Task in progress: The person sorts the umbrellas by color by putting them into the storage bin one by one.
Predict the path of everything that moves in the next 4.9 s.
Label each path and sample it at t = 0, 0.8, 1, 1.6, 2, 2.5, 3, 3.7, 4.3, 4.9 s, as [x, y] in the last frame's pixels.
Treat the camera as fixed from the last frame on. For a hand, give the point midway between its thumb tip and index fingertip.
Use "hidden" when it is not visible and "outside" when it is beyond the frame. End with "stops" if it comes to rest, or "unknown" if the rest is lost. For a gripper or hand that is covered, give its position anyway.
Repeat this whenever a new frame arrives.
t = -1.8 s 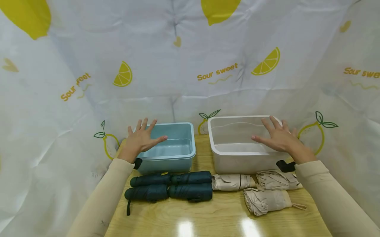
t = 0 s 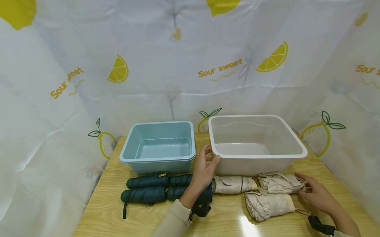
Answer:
beige folded umbrella: [281, 183] [282, 184] [282, 183] [282, 184] [283, 183] [286, 181] [292, 181] [294, 177] [293, 172] [290, 164]
left hand: [219, 150] [220, 141] stops
right hand: [302, 183] [303, 184] [302, 183] [304, 182] [306, 181] [309, 180] [318, 178] [319, 176] [320, 170] [320, 163]

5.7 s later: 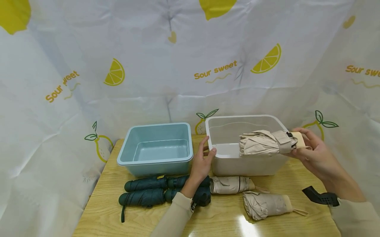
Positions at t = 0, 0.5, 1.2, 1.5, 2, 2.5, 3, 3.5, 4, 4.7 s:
beige folded umbrella: [270, 143] [260, 135] [247, 124] [241, 124] [234, 125] [226, 129] [224, 136] [225, 141] [226, 142] [229, 148]
right hand: [297, 141] [286, 132] [269, 119] [261, 119] [250, 119] [242, 123] [240, 128] [239, 133] [243, 138] [246, 139]

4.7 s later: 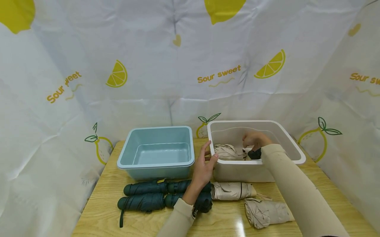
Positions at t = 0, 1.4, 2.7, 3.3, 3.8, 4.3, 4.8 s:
right hand: [248, 144] [261, 139] [292, 206] [286, 213] [287, 210] stops

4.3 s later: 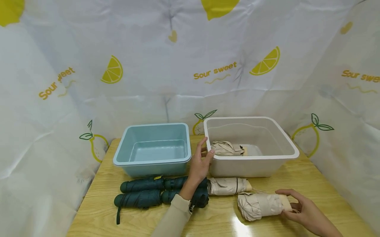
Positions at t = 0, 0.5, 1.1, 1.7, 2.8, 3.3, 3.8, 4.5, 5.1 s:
beige folded umbrella: [264, 205] [262, 204] [262, 199] [261, 190] [258, 173] [259, 166] [258, 162] [254, 148] [248, 138]
right hand: [284, 203] [282, 201] [282, 196] [283, 188] [280, 170] [282, 161] [282, 158] [275, 144] [269, 132]

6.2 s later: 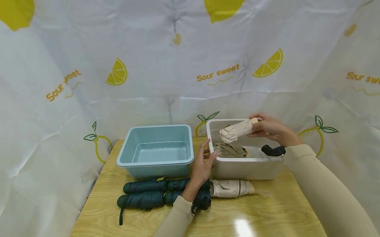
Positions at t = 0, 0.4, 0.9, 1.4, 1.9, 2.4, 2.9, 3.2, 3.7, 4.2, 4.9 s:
beige folded umbrella: [239, 130] [235, 133] [231, 136] [231, 138] [231, 140] [232, 142] stops
right hand: [255, 125] [250, 128] [246, 130] [245, 134] [247, 138] [246, 143] [246, 140] [246, 135] [243, 124] [258, 155] [247, 189]

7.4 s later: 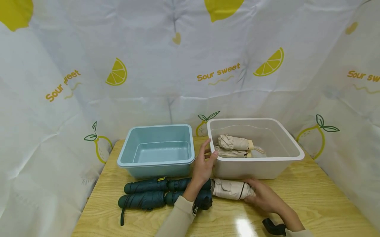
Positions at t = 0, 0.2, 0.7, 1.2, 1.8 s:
beige folded umbrella with dark stripe: [234, 190] [236, 189] [237, 189] [243, 186] [250, 182]
right hand: [247, 192] [248, 189] [250, 188] [257, 185] [266, 181]

